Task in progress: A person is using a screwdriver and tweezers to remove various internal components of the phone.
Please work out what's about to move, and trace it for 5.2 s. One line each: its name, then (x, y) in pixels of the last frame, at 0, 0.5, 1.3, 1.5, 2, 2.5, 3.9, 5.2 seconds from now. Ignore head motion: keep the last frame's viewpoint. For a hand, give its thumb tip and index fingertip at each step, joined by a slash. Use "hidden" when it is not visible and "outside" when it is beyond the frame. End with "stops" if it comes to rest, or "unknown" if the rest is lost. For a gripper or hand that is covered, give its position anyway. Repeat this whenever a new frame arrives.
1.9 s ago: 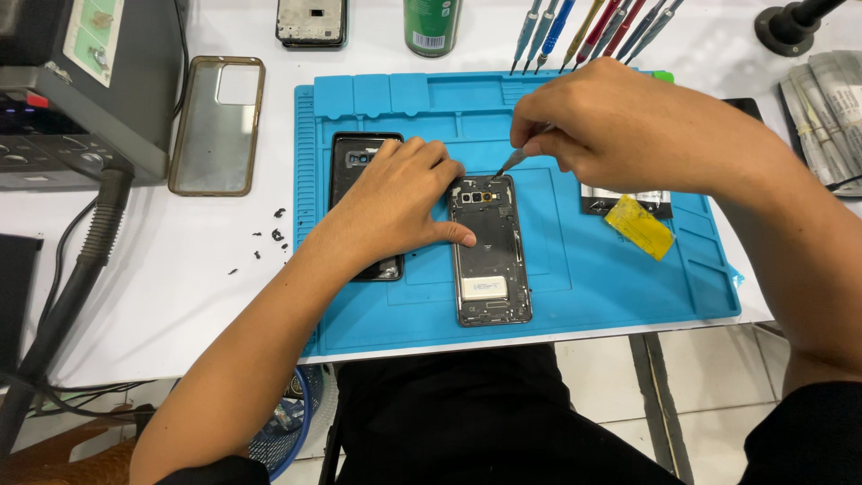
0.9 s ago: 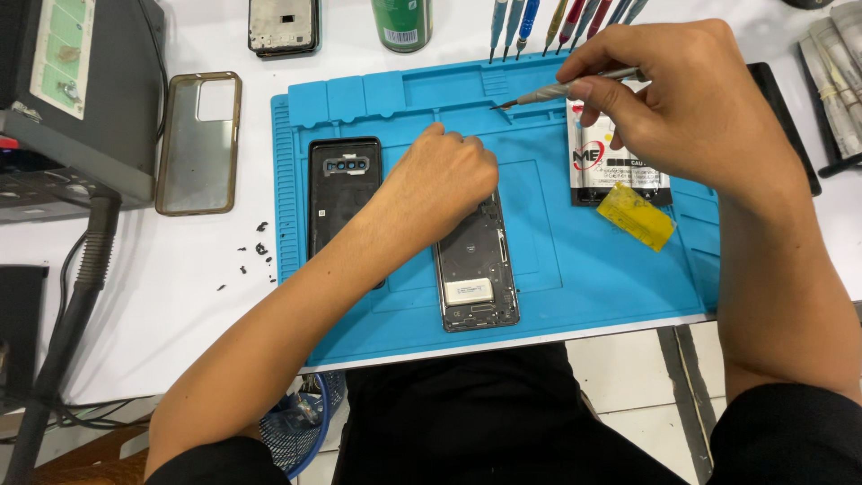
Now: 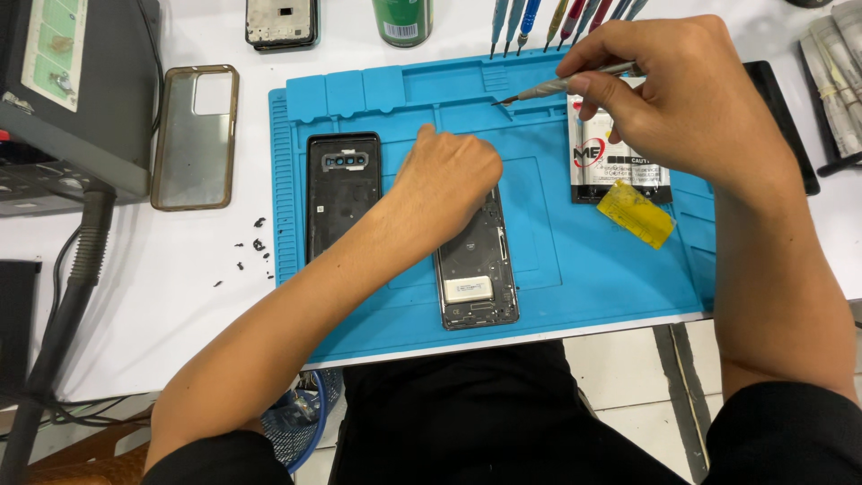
silver precision knife: (564, 85) (566, 85) (530, 115) (511, 138) (486, 157) (481, 151) (461, 154) (463, 152)
left hand: (451, 176)/(462, 193) (476, 170)/(458, 169) (350, 163)/(350, 183) (412, 176)/(410, 162) (443, 241)/(429, 174) stops
right hand: (577, 77)/(567, 72) (579, 77)/(571, 77) (539, 112)/(534, 106) (519, 131)/(521, 133) (485, 155)/(490, 156) (474, 149)/(491, 149) (472, 148)/(462, 167) (438, 144)/(469, 149)

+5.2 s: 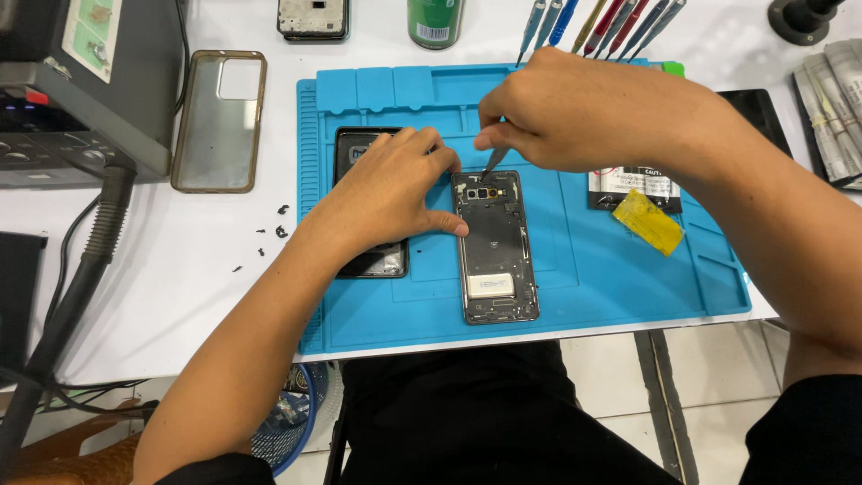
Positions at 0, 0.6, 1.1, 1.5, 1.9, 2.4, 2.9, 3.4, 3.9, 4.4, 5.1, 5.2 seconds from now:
silver precision knife: (501, 150) (498, 153) (502, 149) (504, 150) (505, 155) (502, 153) (504, 155) (509, 151) (518, 149) (535, 166) (543, 168) (542, 170)
right hand: (479, 140)/(506, 148) (481, 151)/(482, 132) (519, 142)/(492, 149) (505, 155)/(495, 145) (507, 147)/(507, 151) (510, 155)/(498, 154) (507, 145)/(506, 150) (506, 164)/(500, 145) (533, 142)/(518, 150) (547, 159)/(532, 158) (558, 162)/(545, 162) (555, 165)/(543, 164)

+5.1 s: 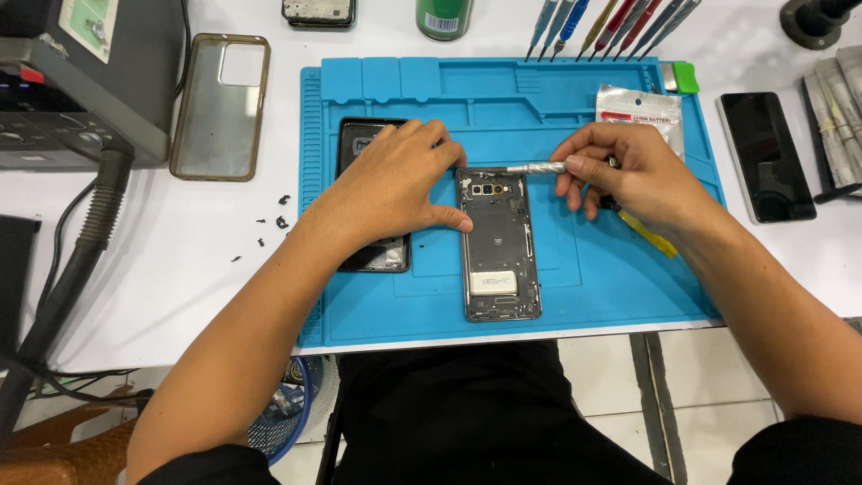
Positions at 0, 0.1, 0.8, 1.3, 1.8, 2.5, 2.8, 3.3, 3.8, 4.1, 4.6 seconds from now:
silver precision knife: (550, 167) (548, 169) (555, 165) (557, 171) (544, 161) (517, 172) (512, 171) (505, 168) (475, 169) stops
left hand: (468, 232)/(458, 168) (468, 232)/(458, 168) (470, 232)/(458, 169) (491, 170)/(490, 165) (470, 166)/(453, 171) (395, 189)/(341, 192) (439, 181)/(427, 164) (471, 242)/(459, 169) stops
right hand: (564, 161)/(551, 161) (562, 165)/(549, 164) (570, 157)/(557, 158) (574, 149)/(559, 175) (557, 141)/(537, 161) (525, 170)/(525, 173) (512, 171)/(515, 172) (509, 164)/(509, 173) (474, 168)/(518, 178) stops

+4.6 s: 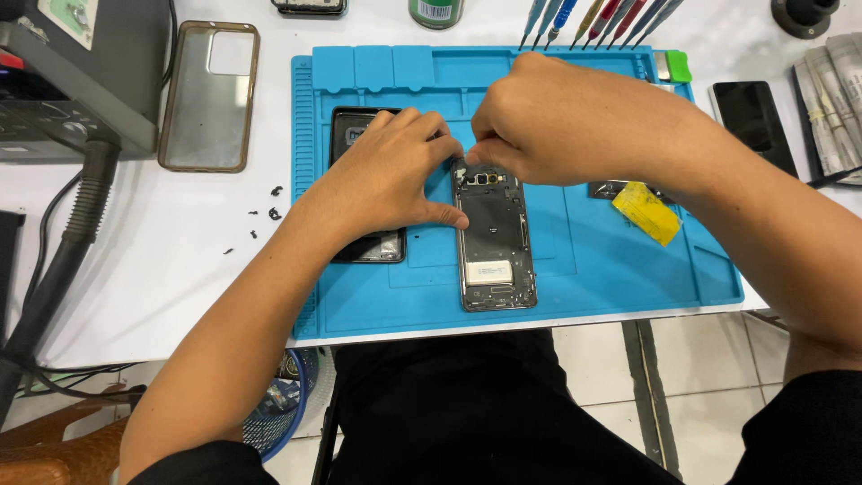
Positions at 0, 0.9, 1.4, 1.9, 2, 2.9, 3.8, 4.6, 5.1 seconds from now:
silver precision knife: (469, 156) (478, 157) (471, 159) (473, 159) (476, 159) (475, 158) (476, 157) (478, 157) (487, 148)
right hand: (471, 156)/(512, 161) (483, 159)/(485, 164) (452, 156)/(508, 161) (483, 154)/(478, 160) (483, 159)/(476, 163) (490, 157)/(477, 163) (484, 151)/(483, 155) (469, 172)/(485, 156) (493, 164)/(481, 161)

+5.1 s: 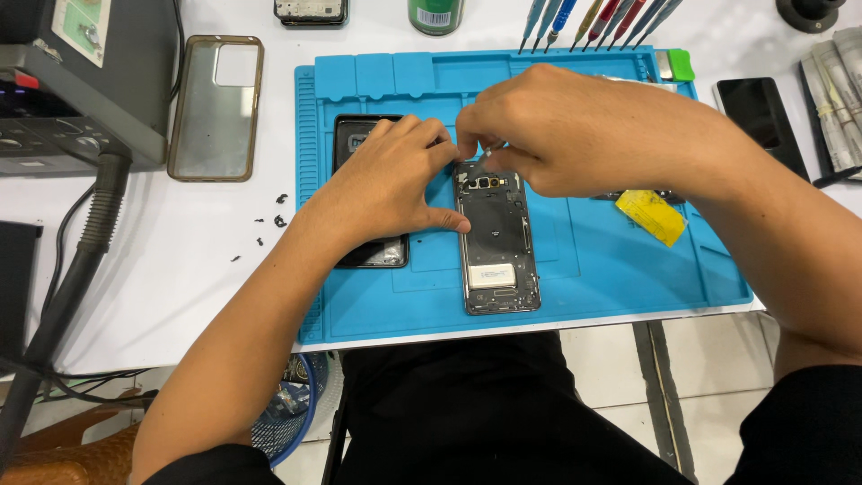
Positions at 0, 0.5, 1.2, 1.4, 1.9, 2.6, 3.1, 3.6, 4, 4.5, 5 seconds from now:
silver precision knife: (485, 154) (484, 160) (539, 124) (559, 104) (555, 103) (514, 143) (502, 153) (492, 152) (488, 148) (474, 149) (466, 153)
left hand: (468, 235)/(463, 160) (469, 234)/(461, 162) (465, 196)/(460, 195) (467, 187)/(455, 191) (435, 184)/(449, 185) (329, 192)/(345, 182) (470, 221)/(459, 156) (468, 224)/(457, 159) (469, 224)/(458, 159) (468, 224)/(458, 158) (468, 222)/(467, 147)
right hand: (491, 169)/(479, 166) (482, 167)/(496, 166) (548, 124)/(541, 118) (566, 103)/(564, 98) (560, 101)/(557, 96) (520, 142)/(517, 144) (507, 148)/(512, 150) (497, 146)/(503, 151) (497, 140)/(499, 144) (467, 128)/(501, 146) (462, 133)/(479, 139)

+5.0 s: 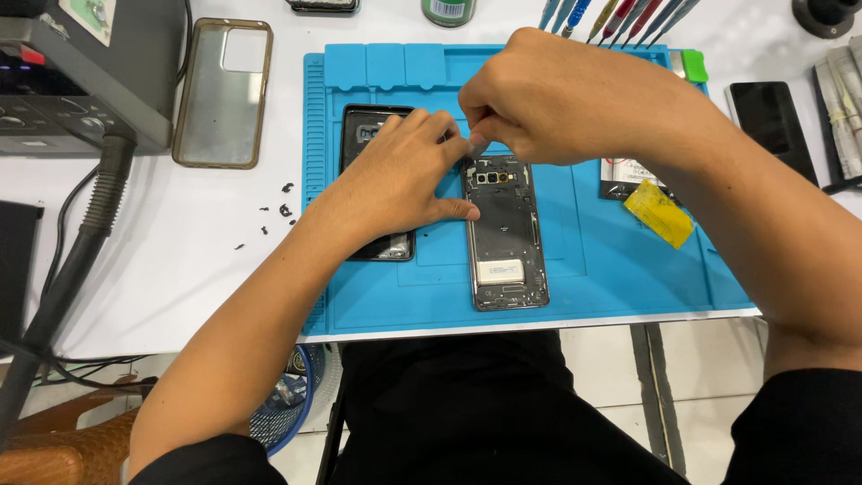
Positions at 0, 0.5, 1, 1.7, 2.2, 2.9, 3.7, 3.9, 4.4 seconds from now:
left hand: (476, 218)/(478, 141) (476, 220)/(467, 149) stops
right hand: (475, 126)/(492, 133) (468, 126)/(503, 130) (476, 131)/(482, 138) (490, 123)/(485, 134) (461, 131)/(484, 130) (490, 123)/(488, 134) (477, 127)/(484, 122) (499, 133)/(481, 129) (505, 127)/(481, 130)

